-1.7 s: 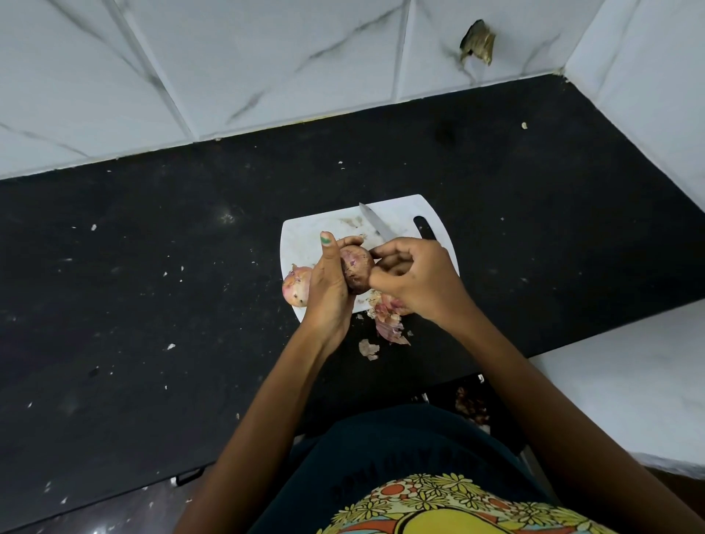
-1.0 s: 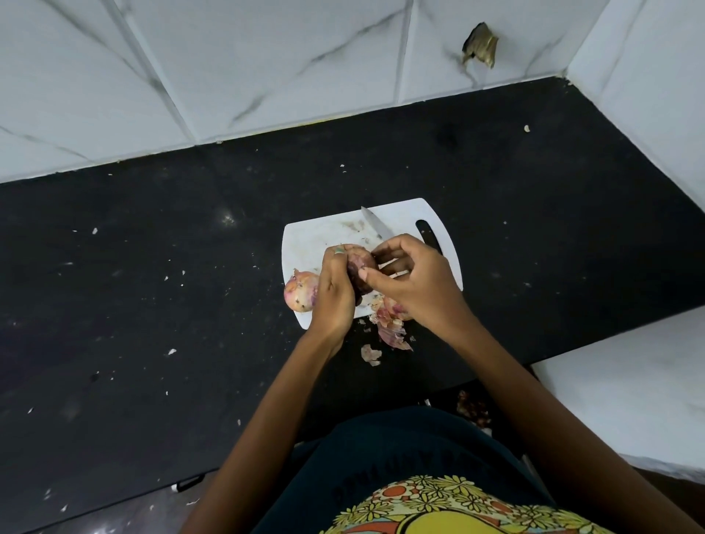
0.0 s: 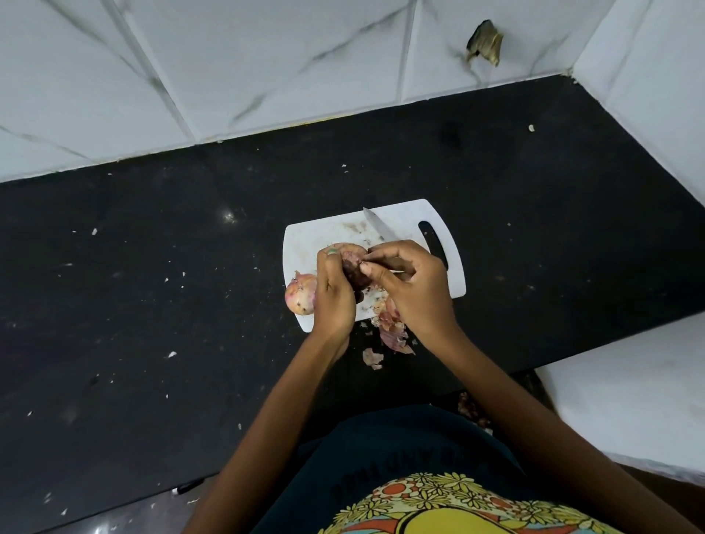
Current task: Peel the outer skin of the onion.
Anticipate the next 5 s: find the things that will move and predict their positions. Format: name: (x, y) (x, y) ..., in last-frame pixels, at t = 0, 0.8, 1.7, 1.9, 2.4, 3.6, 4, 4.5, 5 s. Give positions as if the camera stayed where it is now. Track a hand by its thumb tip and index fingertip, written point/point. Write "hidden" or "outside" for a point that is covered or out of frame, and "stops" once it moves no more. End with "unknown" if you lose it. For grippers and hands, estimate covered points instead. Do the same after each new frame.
purple-red onion: (354, 265) (347, 270) (350, 275) (352, 276) (355, 279) (346, 278) (348, 280) (343, 269) (348, 269)
left hand: (336, 253)/(356, 259) (326, 253)/(349, 263) (325, 247)/(360, 262) (322, 244)/(363, 257) (325, 243)/(366, 258) (313, 243)/(355, 256) stops
right hand: (364, 264)/(366, 255) (391, 278)/(393, 287) (384, 266)/(380, 259) (356, 269)/(362, 252) (377, 269)/(371, 258) (354, 274)/(358, 257) (367, 277)/(361, 262) (348, 276)/(350, 259) (364, 256)/(363, 253)

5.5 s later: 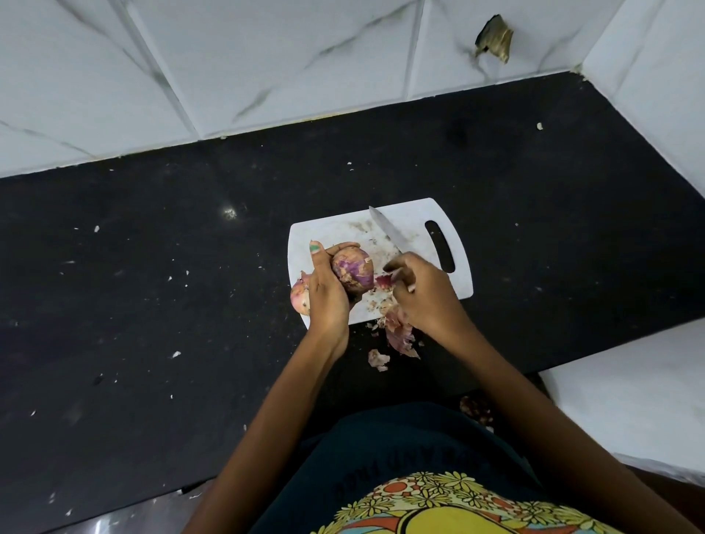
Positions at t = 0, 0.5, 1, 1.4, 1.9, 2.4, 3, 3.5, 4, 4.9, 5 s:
purple-red onion: (352, 270) (350, 270) (346, 267) (344, 268) (350, 270) (338, 269) (349, 273) stops
left hand: (314, 241)/(354, 248) (312, 243)/(357, 251) (309, 243)/(350, 249) (307, 243)/(346, 246) (310, 243)/(349, 251) (299, 243)/(345, 253) (326, 237)/(360, 256) (322, 235)/(360, 257) (312, 234)/(353, 250) stops
right hand: (393, 278)/(386, 269) (359, 277)/(361, 256) (350, 274)/(365, 257) (361, 256)/(364, 256) (381, 257)/(379, 259) (394, 273)/(393, 273) (354, 270)/(361, 250) (366, 270)/(359, 255) (369, 260)/(367, 253) (351, 270)/(354, 252) (350, 270)/(355, 256)

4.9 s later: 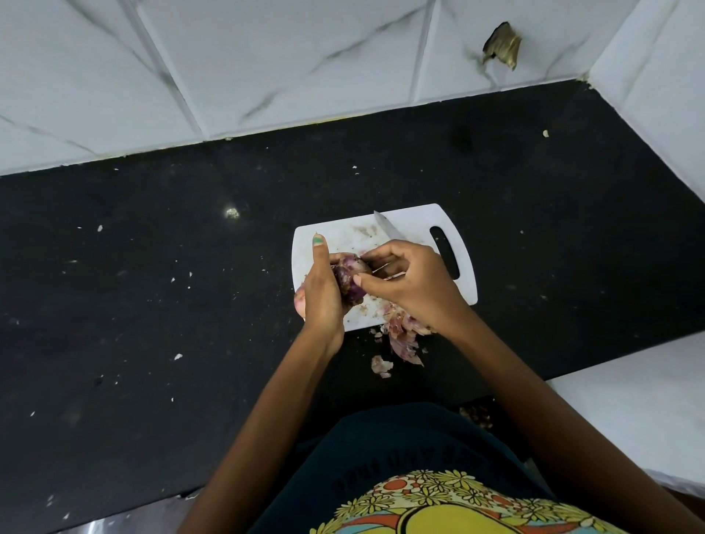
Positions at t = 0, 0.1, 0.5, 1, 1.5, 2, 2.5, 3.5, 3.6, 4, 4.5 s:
purple-red onion: (351, 280) (352, 280) (352, 280) (345, 277) (353, 280) (354, 279) (355, 273) (357, 274) (356, 273) (355, 276) (364, 268)
left hand: (317, 235)/(356, 259) (319, 236)/(357, 260) (319, 239)/(355, 260) (312, 237)/(353, 253) (317, 239)/(357, 260) (316, 237)/(357, 257) (318, 236)/(358, 252) (318, 235)/(362, 250) (320, 234)/(363, 250) (320, 235)/(364, 255) (350, 240)/(374, 254)
right hand: (356, 276)/(360, 258) (356, 276)/(361, 262) (371, 273)/(367, 263) (358, 274)/(361, 256) (377, 271)/(370, 259) (381, 275)/(374, 266) (359, 277)/(365, 255) (380, 259)/(378, 255) (365, 269)/(369, 253) (364, 278)/(365, 262) (365, 273)/(370, 252)

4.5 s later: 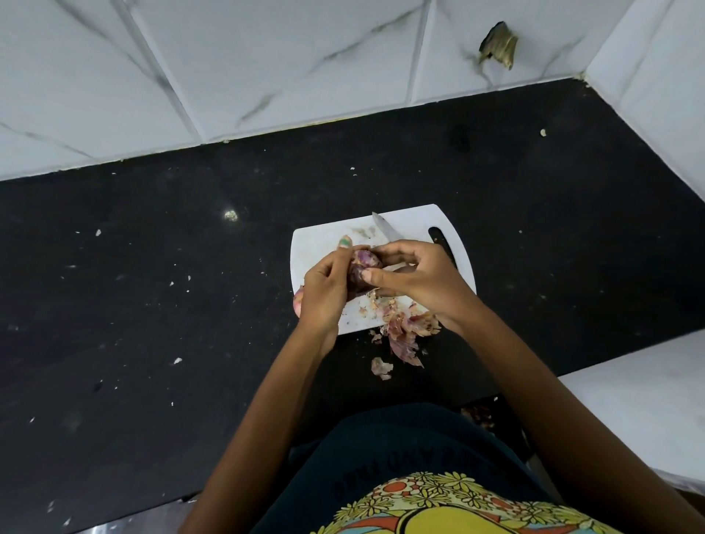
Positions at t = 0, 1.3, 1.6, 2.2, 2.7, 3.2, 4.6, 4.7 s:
left hand: (348, 242)/(372, 256) (363, 272)/(369, 254) (361, 274)/(366, 250) (355, 263)/(371, 257) (360, 255)/(374, 254) (345, 244)/(372, 243) (341, 250)/(369, 247) (339, 251)/(369, 249)
right hand: (364, 275)/(368, 254) (385, 267)/(385, 263) (379, 270)/(381, 263) (401, 244)/(399, 257) (381, 255)/(382, 250) (401, 274)/(412, 289) (417, 243)/(415, 275) (403, 246)/(406, 277)

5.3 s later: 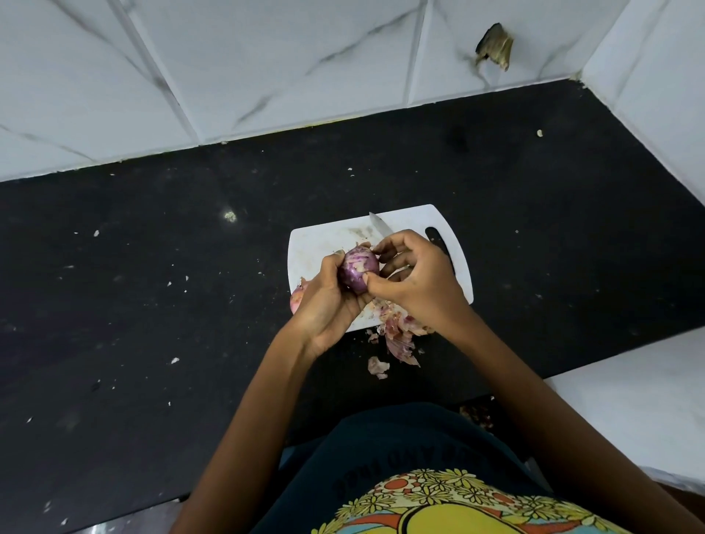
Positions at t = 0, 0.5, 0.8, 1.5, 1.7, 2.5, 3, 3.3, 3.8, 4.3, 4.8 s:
purple-red onion: (359, 270) (360, 270) (356, 271) (367, 254) (368, 253) (368, 262) (371, 267) (368, 267) (377, 276) (363, 265) (363, 262)
left hand: (345, 254)/(375, 258) (346, 254)/(376, 257) (345, 255)/(371, 256) (364, 261)/(372, 246) (364, 266)/(373, 250) (371, 277)/(372, 238) (370, 281)/(376, 241) (364, 279)/(372, 245) (369, 281)/(377, 261) (357, 274)/(365, 253) (359, 273)/(363, 247)
right hand: (364, 276)/(373, 249) (363, 281)/(376, 254) (381, 269)/(376, 258) (374, 267)/(379, 241) (376, 265)/(380, 245) (380, 265)/(385, 260) (382, 266)/(388, 265) (392, 265)/(390, 266) (398, 275)/(401, 275) (390, 268)/(386, 259) (391, 256)/(390, 255)

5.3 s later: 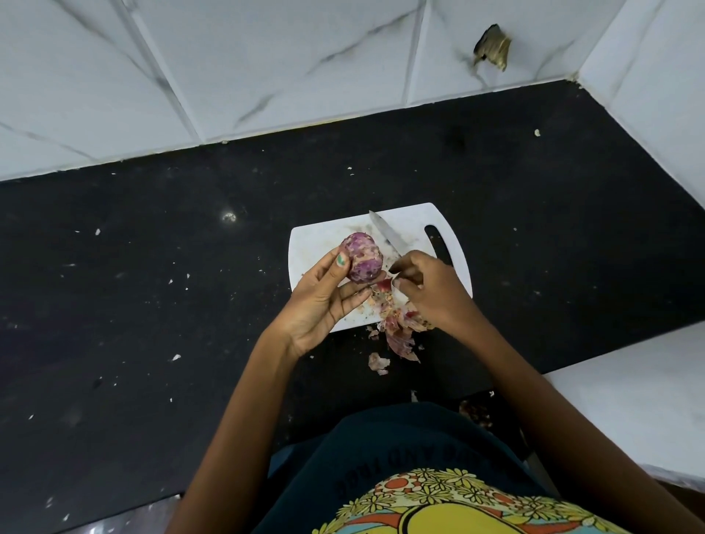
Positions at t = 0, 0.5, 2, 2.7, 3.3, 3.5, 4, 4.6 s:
left hand: (352, 253)/(367, 248) (359, 259)/(364, 245) (350, 247)/(361, 251) (341, 244)/(370, 258) (343, 245)/(369, 258) (339, 243)/(368, 257) (331, 243)/(371, 256) (339, 243)/(376, 250)
right hand: (394, 276)/(393, 276) (366, 263)/(380, 238) (368, 261)/(366, 249) (408, 242)/(396, 243) (377, 258)/(378, 254) (394, 252)/(388, 250) (417, 270)/(421, 295) (369, 266)/(371, 243)

